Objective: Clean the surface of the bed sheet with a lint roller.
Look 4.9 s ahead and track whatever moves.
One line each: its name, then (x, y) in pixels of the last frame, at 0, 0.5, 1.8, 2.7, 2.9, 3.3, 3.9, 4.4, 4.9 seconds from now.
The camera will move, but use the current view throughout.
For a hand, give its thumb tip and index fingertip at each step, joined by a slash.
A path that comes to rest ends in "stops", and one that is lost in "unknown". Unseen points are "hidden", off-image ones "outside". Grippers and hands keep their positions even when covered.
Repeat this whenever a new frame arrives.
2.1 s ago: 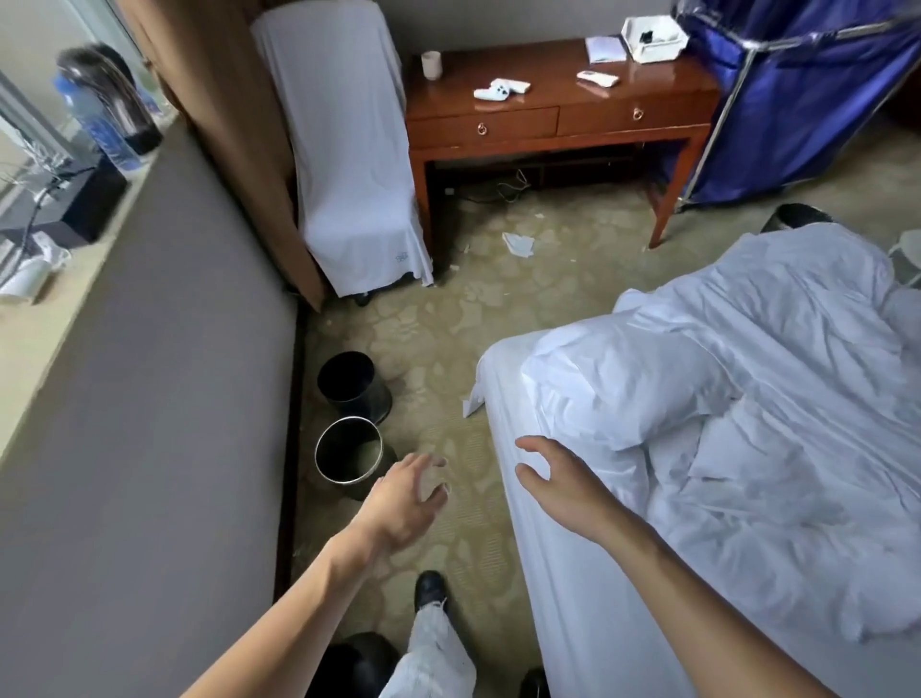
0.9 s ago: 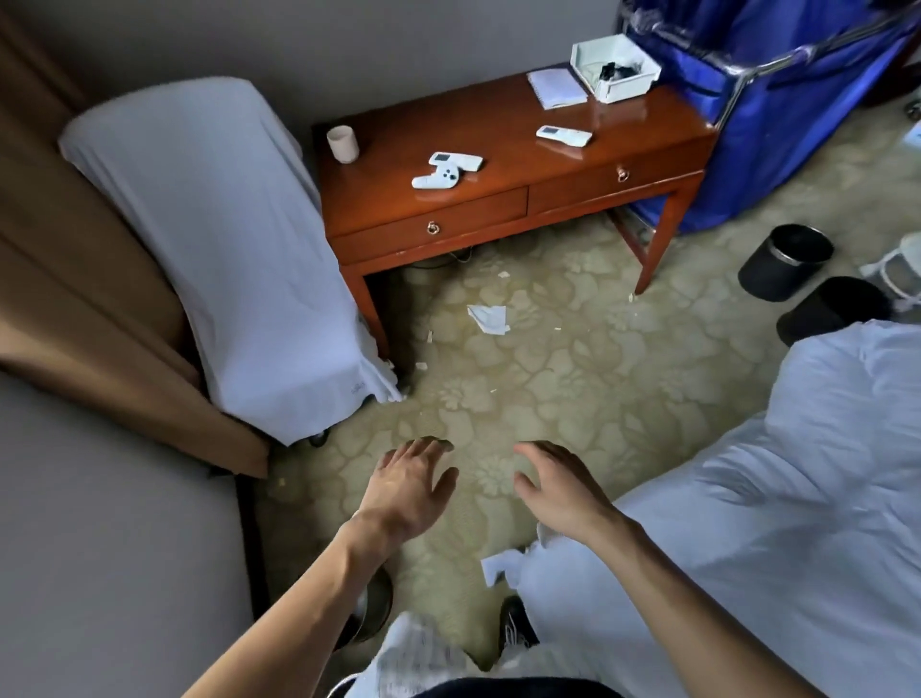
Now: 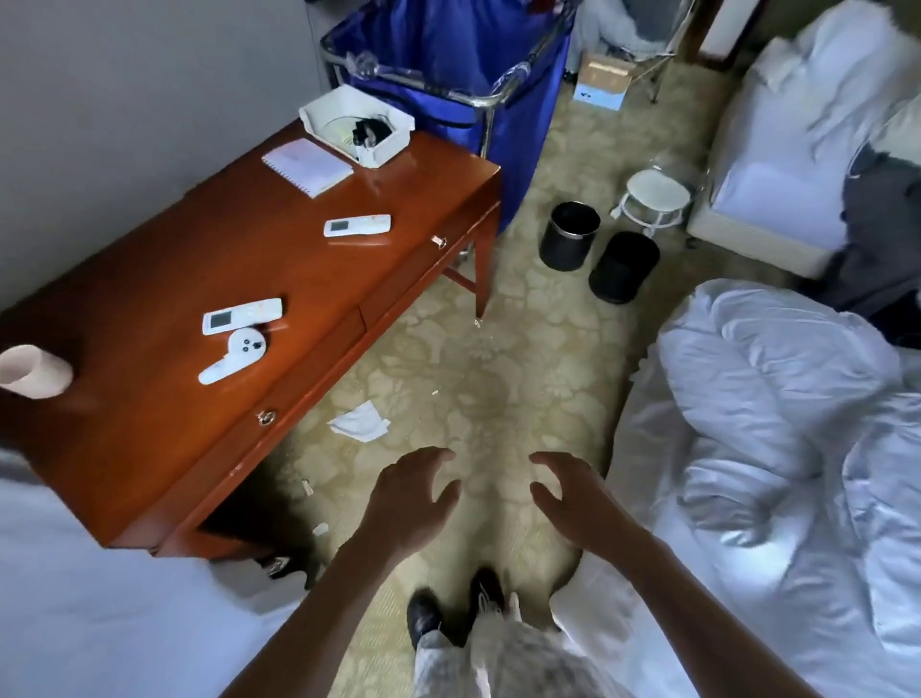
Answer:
left hand: (460, 481)/(455, 453) (576, 318)/(573, 301) (770, 155)/(774, 159) outside outside outside outside outside outside
right hand: (532, 483)/(531, 452) (621, 339)/(622, 324) (786, 184)/(794, 189) outside outside outside outside outside outside

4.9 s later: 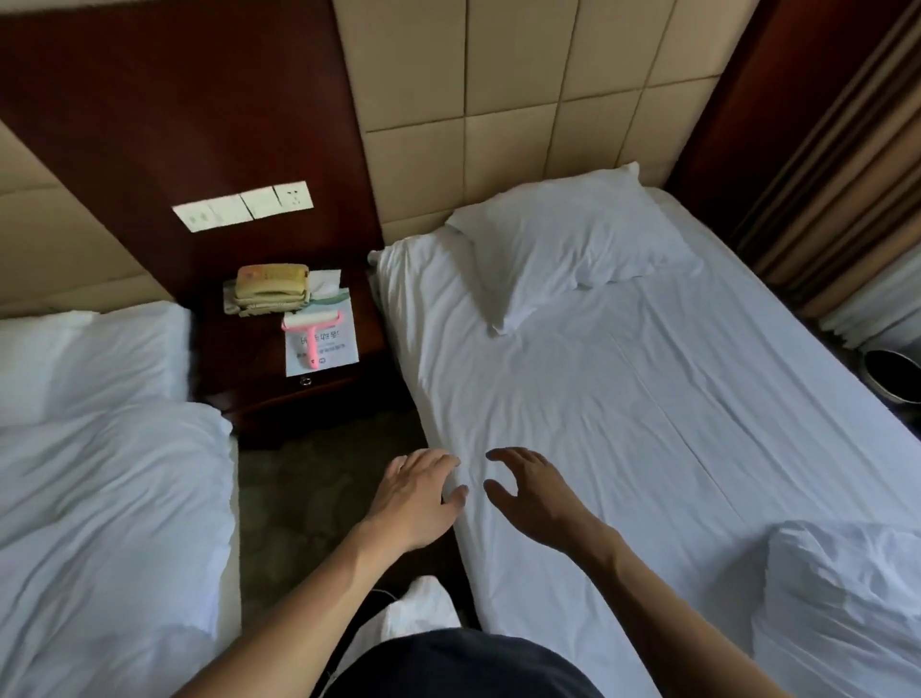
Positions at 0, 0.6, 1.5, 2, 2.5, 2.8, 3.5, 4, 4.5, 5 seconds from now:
pink lint roller: (311, 330) (311, 330) (311, 330) (311, 330) (311, 330) (312, 316) (323, 313) (326, 318) (334, 300) (380, 294)
light blue booklet: (321, 334) (321, 334) (321, 334) (321, 334) (321, 334) (325, 326) (337, 332) (345, 343) (343, 342) (341, 337)
left hand: (469, 481)/(460, 453) (382, 368)/(380, 358) (305, 299)/(301, 302) (296, 320)/(298, 326) (299, 322)/(305, 331) (305, 319)/(309, 325) (318, 318)/(325, 321) (326, 355)/(328, 340) (332, 359)/(329, 335) (339, 339)/(340, 330)
right hand: (487, 479)/(489, 450) (406, 363)/(408, 352) (329, 279)/(331, 284) (304, 313)/(310, 314) (304, 327)/(308, 334) (304, 313)/(302, 319) (325, 310)/(319, 315) (321, 311)/(318, 320) (335, 301)/(328, 303) (377, 296)/(370, 295)

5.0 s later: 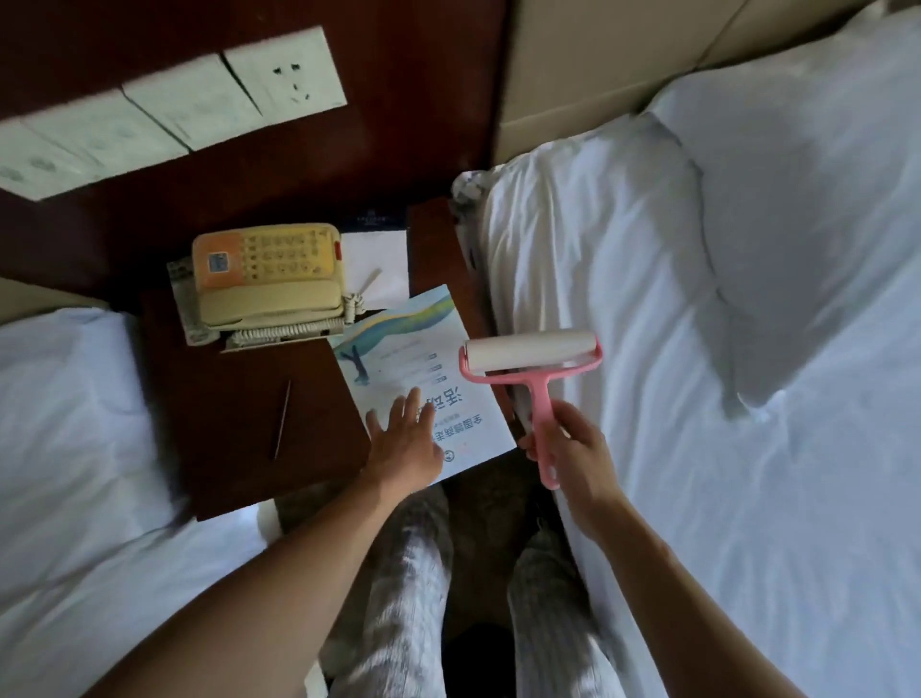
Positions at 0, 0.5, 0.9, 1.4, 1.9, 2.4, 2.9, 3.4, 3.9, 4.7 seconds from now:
pink lint roller: (534, 373) (724, 497) (836, 646) (888, 688) (903, 633) outside outside outside outside (880, 656)
left hand: (436, 439)/(428, 399) (601, 484)/(613, 441) (720, 590)/(736, 550) (799, 630)/(813, 595) (805, 606)/(835, 569) (844, 554)/(875, 526) (843, 548)/(872, 522) (836, 578)/(856, 544) (766, 626)/(788, 588) (736, 587)/(757, 552)
right hand: (545, 412)/(527, 407) (716, 535)/(706, 530) (827, 686)/(835, 682) outside (920, 672)/(903, 658) outside outside outside outside (887, 692)/(871, 683)

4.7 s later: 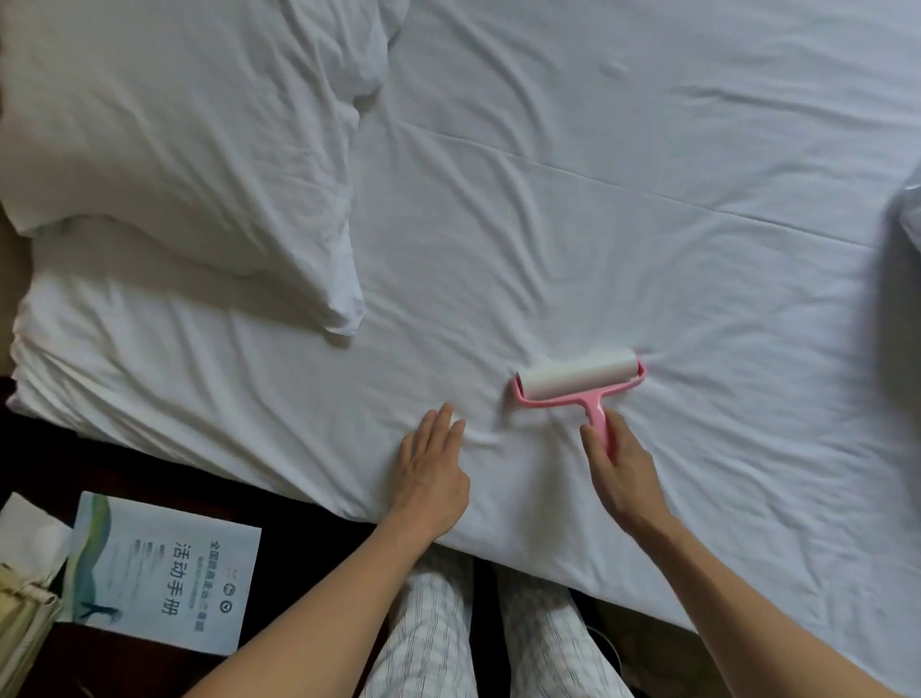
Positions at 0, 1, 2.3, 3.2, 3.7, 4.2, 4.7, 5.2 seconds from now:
pink lint roller: (584, 393) (484, 449) (479, 388) (509, 471) (372, 324) (379, 335) (517, 462) (663, 595)
left hand: (453, 463)/(457, 413) (380, 433)/(394, 385) (374, 429)/(380, 369) (407, 513)/(399, 466) (374, 478)/(366, 435) (341, 457)/(342, 418) (395, 481)/(408, 451) (550, 515)/(563, 470)
right hand: (587, 427)/(583, 427) (483, 486)/(479, 475) (481, 418)/(485, 401) (518, 503)/(511, 488) (379, 346)/(386, 346) (389, 361)/(394, 346) (536, 496)/(536, 475) (687, 639)/(675, 621)

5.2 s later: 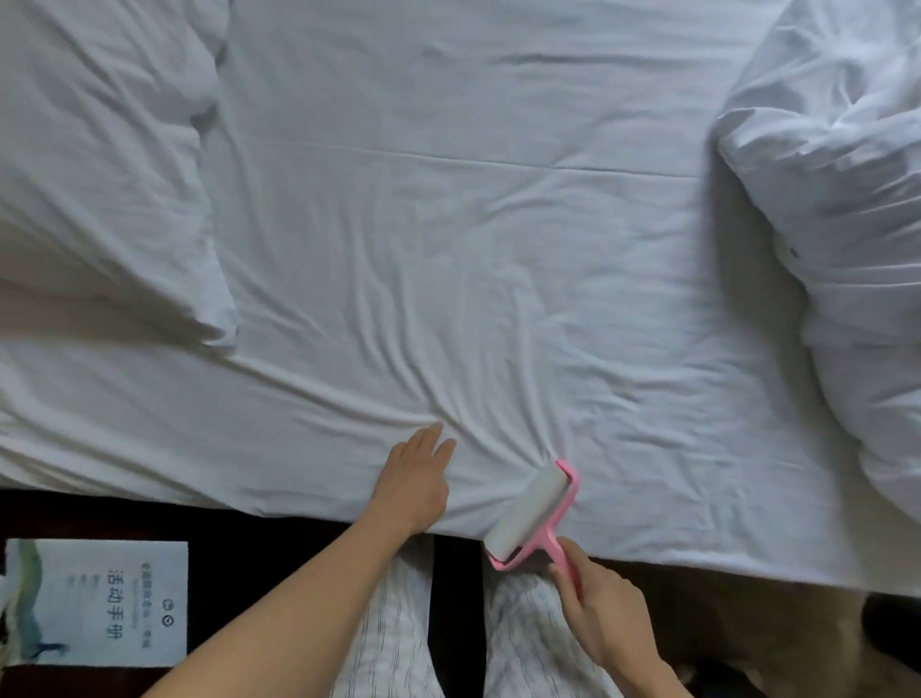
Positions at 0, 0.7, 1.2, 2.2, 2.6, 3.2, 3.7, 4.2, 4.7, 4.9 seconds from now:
pink lint roller: (540, 527) (554, 446) (518, 292) (471, 127) (449, 45) (456, 62) (525, 316) (565, 483) (554, 393) (548, 355)
left hand: (436, 475)/(449, 432) (450, 433)/(468, 384) (446, 363)/(446, 316) (417, 219)/(370, 136) (419, 216)/(368, 139) (421, 219)/(368, 142) (422, 239)/(394, 185) (488, 398)/(495, 347) (454, 405)/(468, 394) (441, 413)/(451, 406)
right hand: (556, 561)/(554, 548) (554, 478)/(557, 461) (519, 316)/(512, 321) (473, 148)/(473, 163) (454, 67)/(454, 87) (459, 88)/(462, 108) (526, 343)/(527, 355) (566, 517)/(567, 530) (557, 422)/(557, 439) (547, 386)/(546, 406)

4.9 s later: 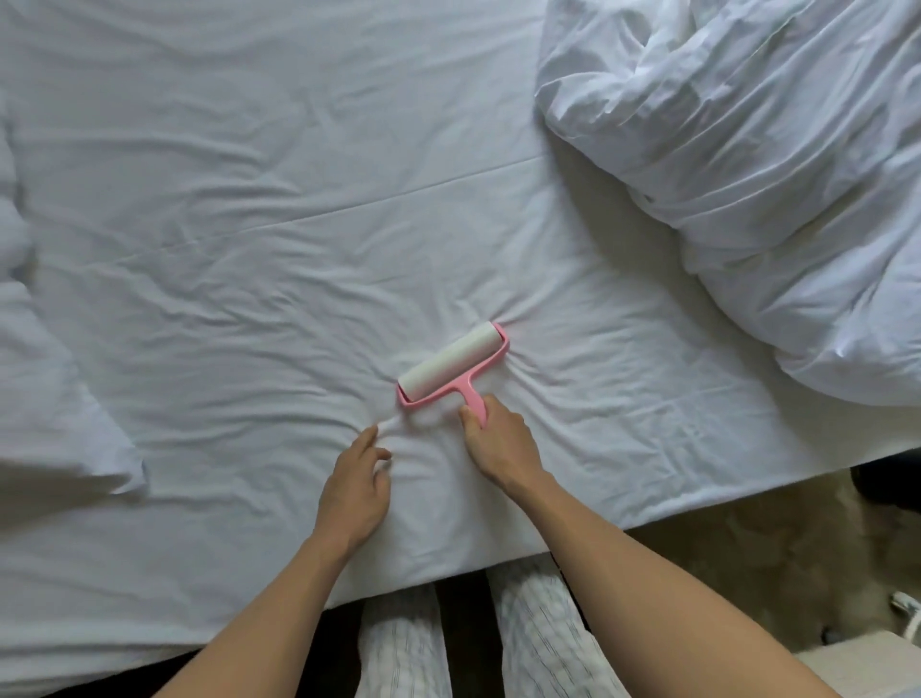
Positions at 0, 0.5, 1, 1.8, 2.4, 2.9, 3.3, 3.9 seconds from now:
pink lint roller: (459, 377) (456, 444) (325, 446) (165, 409) (425, 493) (329, 523) (144, 580) (389, 511)
left hand: (381, 469)/(390, 457) (358, 520)/(363, 500) (262, 574)/(247, 527) (215, 576)/(208, 525) (254, 572)/(212, 532) (353, 632)/(338, 594) (289, 634)/(290, 606) (298, 629)/(303, 600)
right hand: (467, 407)/(476, 426) (484, 483)/(511, 491) (346, 468)/(377, 469) (187, 423)/(222, 429) (443, 509)/(478, 519) (360, 530)/(387, 514) (178, 576)/(206, 556) (416, 532)/(418, 508)

